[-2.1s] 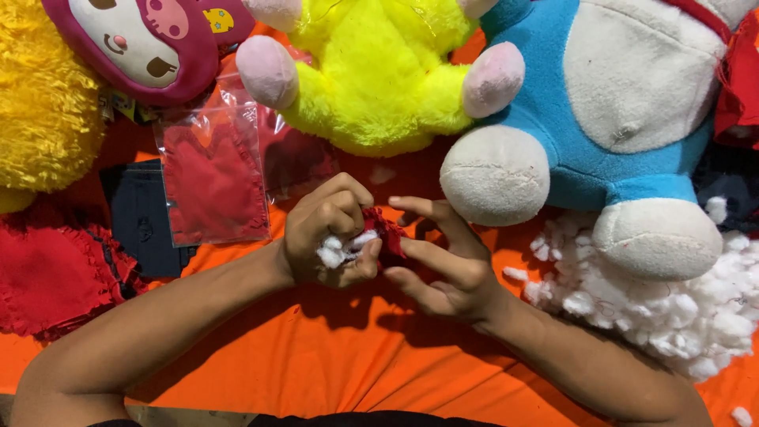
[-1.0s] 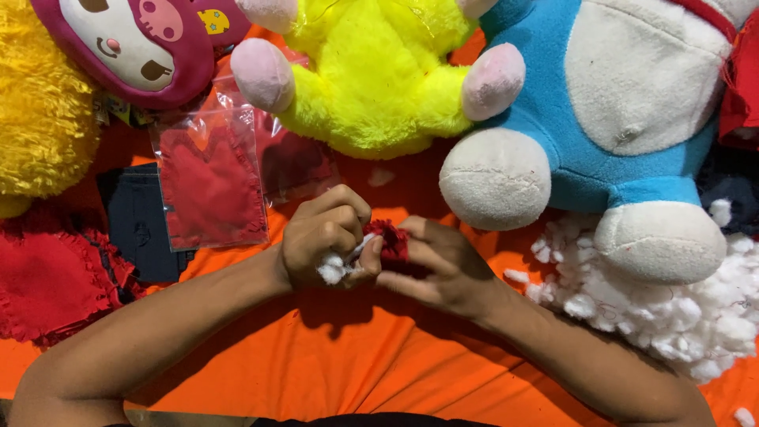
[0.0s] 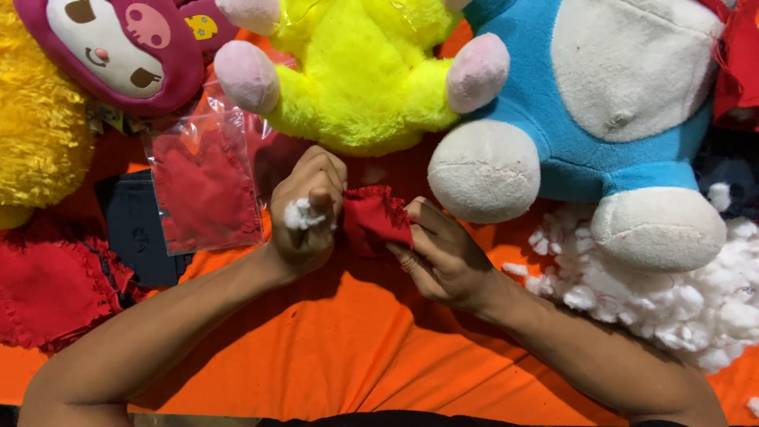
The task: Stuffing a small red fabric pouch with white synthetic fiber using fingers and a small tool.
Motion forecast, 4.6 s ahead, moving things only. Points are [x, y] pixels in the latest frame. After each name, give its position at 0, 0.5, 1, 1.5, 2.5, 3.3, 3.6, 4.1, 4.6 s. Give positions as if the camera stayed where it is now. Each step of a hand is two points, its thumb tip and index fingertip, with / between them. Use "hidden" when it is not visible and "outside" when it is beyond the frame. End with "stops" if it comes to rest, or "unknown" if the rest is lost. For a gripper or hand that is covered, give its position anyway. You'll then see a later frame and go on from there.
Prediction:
small red fabric pouch: [374, 221] [387, 223] [384, 222] [387, 227] [377, 233] hidden hidden [364, 246] [364, 249]
wad of white stuffing fiber: [301, 215] [310, 243] [310, 245] [314, 255] [321, 211] [380, 254] [385, 254] [292, 207] [292, 217]
left hand: [312, 201]/[332, 216] [383, 216]/[342, 231] [384, 215]/[331, 237] [389, 225]/[338, 240] [338, 229]/[337, 209] [390, 245]/[394, 233] [393, 254]/[385, 241] [310, 203]/[330, 219] [309, 209]/[326, 228]
right hand: [386, 243]/[380, 243] [378, 249]/[408, 243] [382, 252]/[406, 244] [390, 255]/[408, 244] [377, 259]/[395, 253] [387, 257]/[380, 233] [403, 251]/[396, 241] [411, 265]/[426, 262] [390, 256]/[397, 254]

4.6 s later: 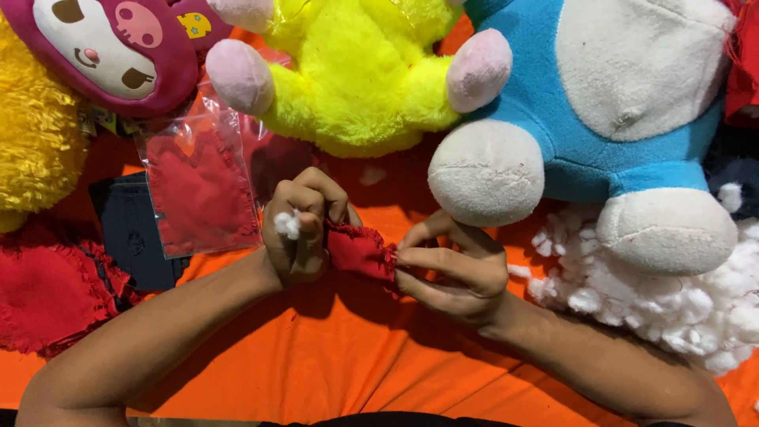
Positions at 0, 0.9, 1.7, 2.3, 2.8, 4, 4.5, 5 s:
small red fabric pouch: [361, 255] [370, 252] [380, 251] [375, 241] [376, 249] hidden [381, 291] [384, 288]
wad of white stuffing fiber: [287, 223] [315, 237] [343, 252] [328, 227] [328, 236] [365, 276] [373, 269] [377, 263]
left hand: [304, 215]/[322, 233] [345, 233]/[340, 233] [367, 241]/[356, 238] [354, 214]/[349, 222] [353, 219]/[349, 230] [372, 284]/[374, 265] [371, 274]/[378, 262] [371, 265]/[379, 254]
right hand: [387, 262]/[393, 259] [389, 282]/[376, 277] [380, 269]/[390, 273] [365, 268]/[367, 250] [369, 270]/[362, 261] [382, 271]/[375, 251] [387, 277]/[388, 260] [396, 262]/[394, 258]

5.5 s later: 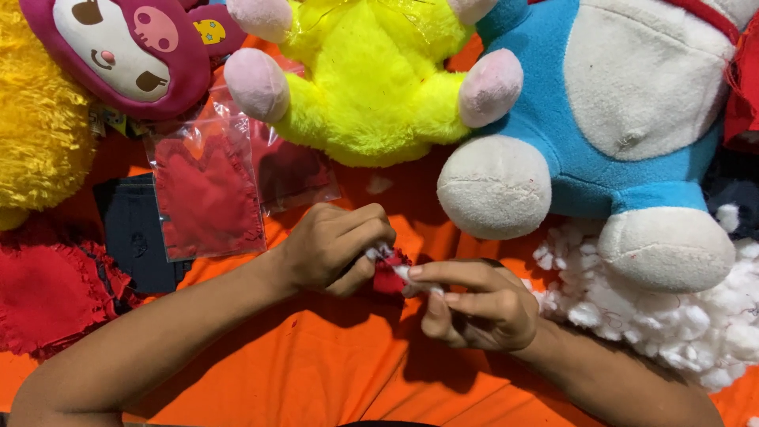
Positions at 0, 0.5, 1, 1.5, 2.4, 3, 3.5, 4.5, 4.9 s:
small red fabric pouch: [388, 274] [395, 270] [380, 252] [381, 248] [383, 251] [376, 242] [375, 241] [384, 247] [384, 253]
wad of white stuffing fiber: [376, 251] [366, 272] [327, 250] [326, 246] [326, 255] [324, 239] [327, 230] [336, 249] [330, 247]
left hand: [373, 257]/[383, 246] [404, 275]/[369, 263] [375, 229]/[341, 251] [370, 222]/[336, 247] [368, 230]/[334, 253] [364, 210]/[332, 240] [368, 201]/[335, 237] [376, 220]/[341, 249] [373, 218]/[337, 250]
right hand: [425, 294]/[454, 295] [432, 264]/[438, 271] [408, 276]/[409, 273] [417, 257]/[415, 259] [432, 263]/[400, 257] [407, 263]/[400, 260] [402, 265]/[396, 253] [385, 270]/[408, 269] [426, 273]/[398, 252]

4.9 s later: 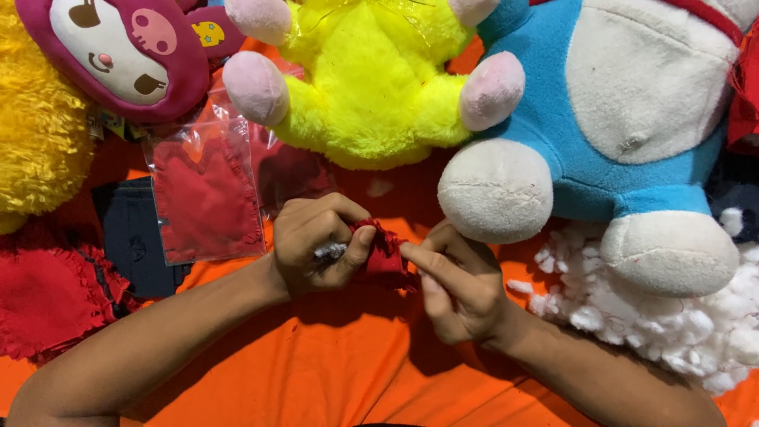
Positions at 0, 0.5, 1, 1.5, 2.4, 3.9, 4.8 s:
wad of white stuffing fiber: [330, 250] [325, 258] [332, 262] [334, 260] [334, 265] [338, 259] [342, 255]
left hand: [373, 221]/[337, 253] [369, 236]/[334, 258] [374, 241]/[340, 260] [376, 235]/[339, 257] [377, 237]/[341, 262] [377, 231]/[342, 258] [384, 229]/[347, 256]
right hand: [426, 276]/[398, 254] [402, 269]/[390, 262] [399, 269]/[398, 263] [400, 278]/[396, 264] [375, 290]/[368, 247] [369, 284]/[364, 239] [387, 281]/[374, 235]

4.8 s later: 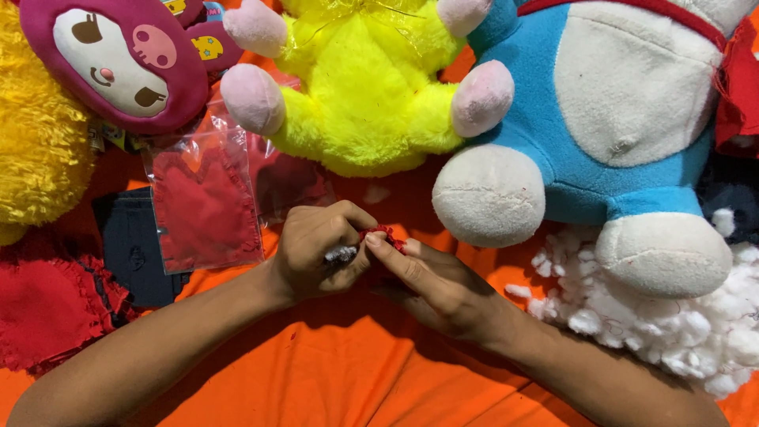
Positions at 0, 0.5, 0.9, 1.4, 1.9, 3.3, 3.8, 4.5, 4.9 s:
small red fabric pouch: [382, 249] [383, 257] [379, 253] [382, 255] [386, 260] [384, 254] [388, 294] [395, 295] [383, 280]
wad of white stuffing fiber: [340, 254] [338, 251] [339, 255] [338, 254] [338, 250] [353, 232] [373, 269] [393, 266] [421, 303]
left hand: [382, 228]/[345, 255] [378, 224]/[343, 254] [378, 226]/[343, 257] [375, 223]/[343, 257] [374, 222]/[342, 254] [366, 228]/[378, 227] [373, 266]/[387, 260] [383, 273]/[414, 245] [375, 263]/[357, 256]
right hand: [385, 280]/[371, 234] [377, 282]/[377, 224] [372, 282]/[370, 227] [371, 280]/[372, 222] [372, 279]/[374, 219] [402, 267]/[408, 222] [401, 253]/[374, 257] [406, 263]/[398, 263] [426, 307]/[410, 288]

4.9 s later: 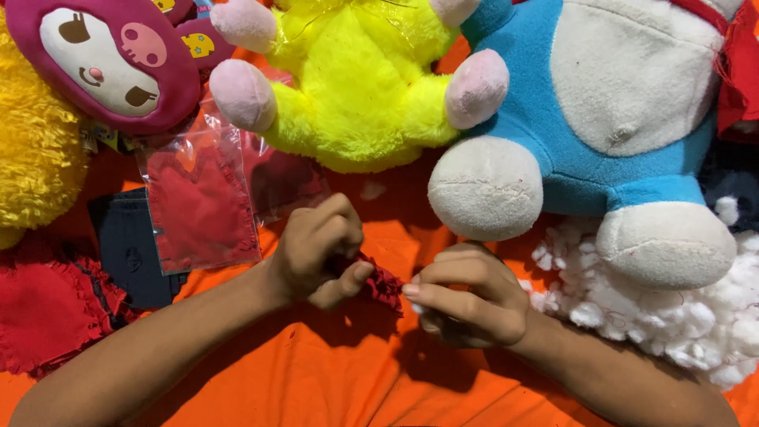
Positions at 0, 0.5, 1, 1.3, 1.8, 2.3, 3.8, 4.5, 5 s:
small red fabric pouch: [378, 282] [364, 259] [372, 261] [375, 254] [372, 251] [372, 251] [384, 232] [390, 254] [390, 260]
wad of white stuffing fiber: [416, 305] [392, 282] hidden hidden hidden hidden hidden hidden hidden
left hand: [370, 266]/[351, 258] [380, 260]/[318, 258] [379, 251]/[327, 266] [379, 245]/[328, 262] [376, 243]/[329, 268] [372, 237]/[327, 266] [376, 231]/[335, 242] [380, 245]/[348, 269] [379, 249]/[342, 273]
right hand: [421, 309]/[405, 290] [398, 282]/[390, 278] [390, 275]/[382, 271] [396, 270]/[387, 268] [391, 278]/[381, 268] [393, 270]/[378, 269] [396, 264]/[382, 260] [381, 286]/[368, 257] [369, 294]/[382, 273]

